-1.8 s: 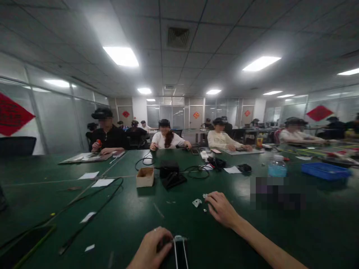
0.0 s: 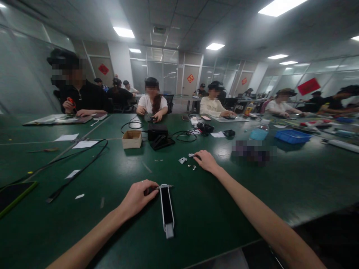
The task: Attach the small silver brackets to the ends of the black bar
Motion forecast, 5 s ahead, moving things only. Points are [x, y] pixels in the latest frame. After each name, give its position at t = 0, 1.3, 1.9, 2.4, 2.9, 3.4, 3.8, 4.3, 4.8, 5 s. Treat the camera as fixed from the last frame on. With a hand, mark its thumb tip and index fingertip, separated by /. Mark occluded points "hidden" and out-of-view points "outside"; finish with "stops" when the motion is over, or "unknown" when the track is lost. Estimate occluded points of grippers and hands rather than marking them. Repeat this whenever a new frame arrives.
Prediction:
small silver bracket: [191, 155] [177, 185] stops
small silver bracket: [183, 160] [183, 160] [183, 160] [183, 160] [183, 160] [183, 160] [183, 160] [183, 160] [177, 160] [159, 171]
left hand: [158, 191]/[160, 188] [158, 189]/[159, 188] [158, 190]/[160, 189] [158, 189]/[160, 188] [158, 188]/[159, 188] [159, 191]/[160, 189] [158, 189]/[159, 189] [157, 189]/[159, 191] [158, 191]/[159, 185] [154, 181]/[155, 174]
right hand: [194, 157]/[194, 157] [261, 152]/[273, 151] [263, 151]/[273, 152] [194, 161]/[193, 152] [268, 151]/[280, 151] [259, 152]/[267, 152] [257, 152]/[267, 153] [206, 153]/[204, 148] [181, 162]/[178, 161] [167, 174]/[162, 174]

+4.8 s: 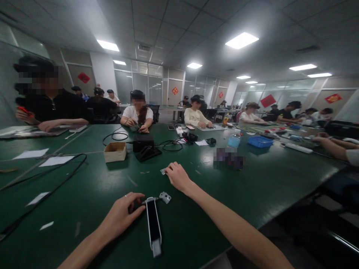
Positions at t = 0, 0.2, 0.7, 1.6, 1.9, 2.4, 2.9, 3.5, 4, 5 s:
small silver bracket: [164, 171] [146, 185] [131, 201] [135, 207] [134, 207] [135, 211] [135, 211] [136, 208] [137, 207] [134, 206]
left hand: [144, 206]/[145, 200] [140, 196]/[140, 189] [131, 198]/[134, 199] [136, 213]/[140, 204] [137, 210]/[142, 204] [139, 206]/[143, 206] [137, 210]/[142, 206] [138, 206]/[142, 203] stops
right hand: [168, 173]/[165, 173] [153, 187]/[148, 187] [155, 201]/[151, 196] [155, 201]/[150, 202] [154, 202]/[150, 200] [152, 204]/[147, 203] [151, 204]/[149, 203] [166, 202]/[162, 195] [160, 201]/[158, 198] [176, 176]/[175, 174]

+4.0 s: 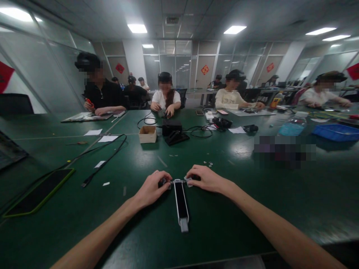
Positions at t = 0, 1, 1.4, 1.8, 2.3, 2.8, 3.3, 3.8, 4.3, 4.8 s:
left hand: [169, 184]/[171, 182] [169, 184]/[171, 181] [169, 183]/[170, 181] [169, 184]/[171, 182] [167, 185]/[170, 182] [169, 184]/[171, 182] [168, 184]/[171, 182] [167, 181]/[169, 179] [173, 179]/[173, 175] [176, 180]/[174, 177]
right hand: [189, 182]/[187, 180] [205, 161]/[203, 159] [202, 163]/[202, 164] [191, 176]/[187, 174] [187, 180]/[185, 182] [188, 182]/[187, 181] [187, 183]/[186, 181] [208, 162]/[210, 163] [183, 171]/[181, 172] [175, 178]/[174, 178]

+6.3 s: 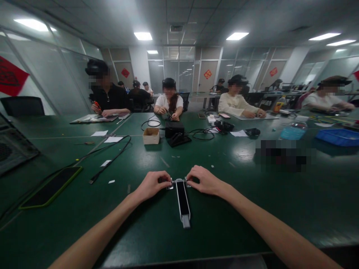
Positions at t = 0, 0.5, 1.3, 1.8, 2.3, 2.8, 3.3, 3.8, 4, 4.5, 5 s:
right hand: [188, 183]/[188, 182] [187, 183]/[188, 182] [188, 183]/[188, 182] [203, 166]/[206, 164] [210, 167]/[211, 167] [189, 184]/[188, 183] [189, 184]/[187, 182] [188, 181]/[187, 180] [189, 181]/[187, 181] [188, 184]/[188, 182] [187, 182]/[186, 185]

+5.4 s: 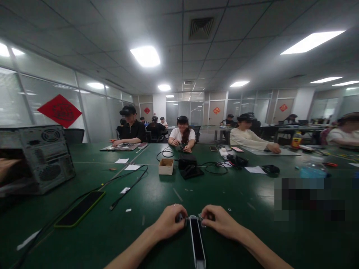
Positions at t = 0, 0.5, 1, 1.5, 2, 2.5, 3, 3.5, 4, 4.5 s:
left hand: [182, 220]/[187, 219] [182, 220]/[186, 220] [182, 220]/[187, 219] [182, 219]/[186, 219] [185, 217]/[188, 217] [186, 216]/[188, 214] [185, 210]/[187, 207] [193, 212]/[194, 212] [181, 203]/[182, 200] [183, 205]/[183, 205]
right hand: [203, 222]/[202, 219] [202, 217]/[200, 217] [202, 221]/[201, 218] [202, 216]/[202, 216] [203, 219]/[203, 216] [229, 208]/[226, 200] [215, 206]/[215, 206] [200, 216]/[194, 209] [319, 198]/outside [304, 194]/[350, 197]

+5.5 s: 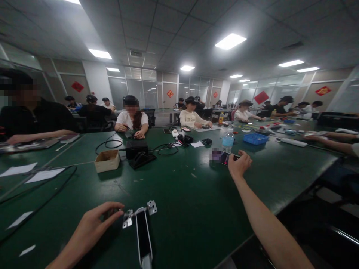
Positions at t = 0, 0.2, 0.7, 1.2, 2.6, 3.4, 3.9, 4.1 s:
left hand: [123, 213]/[124, 209] [123, 214]/[125, 213] [129, 220]/[131, 219] [133, 216]/[133, 216] [132, 218]/[132, 217] [132, 217]/[132, 215] stops
right hand: [233, 154]/[239, 151] [194, 162]/[193, 158] [151, 213]/[150, 206] [152, 210]/[150, 208] [235, 158]/[241, 157] stops

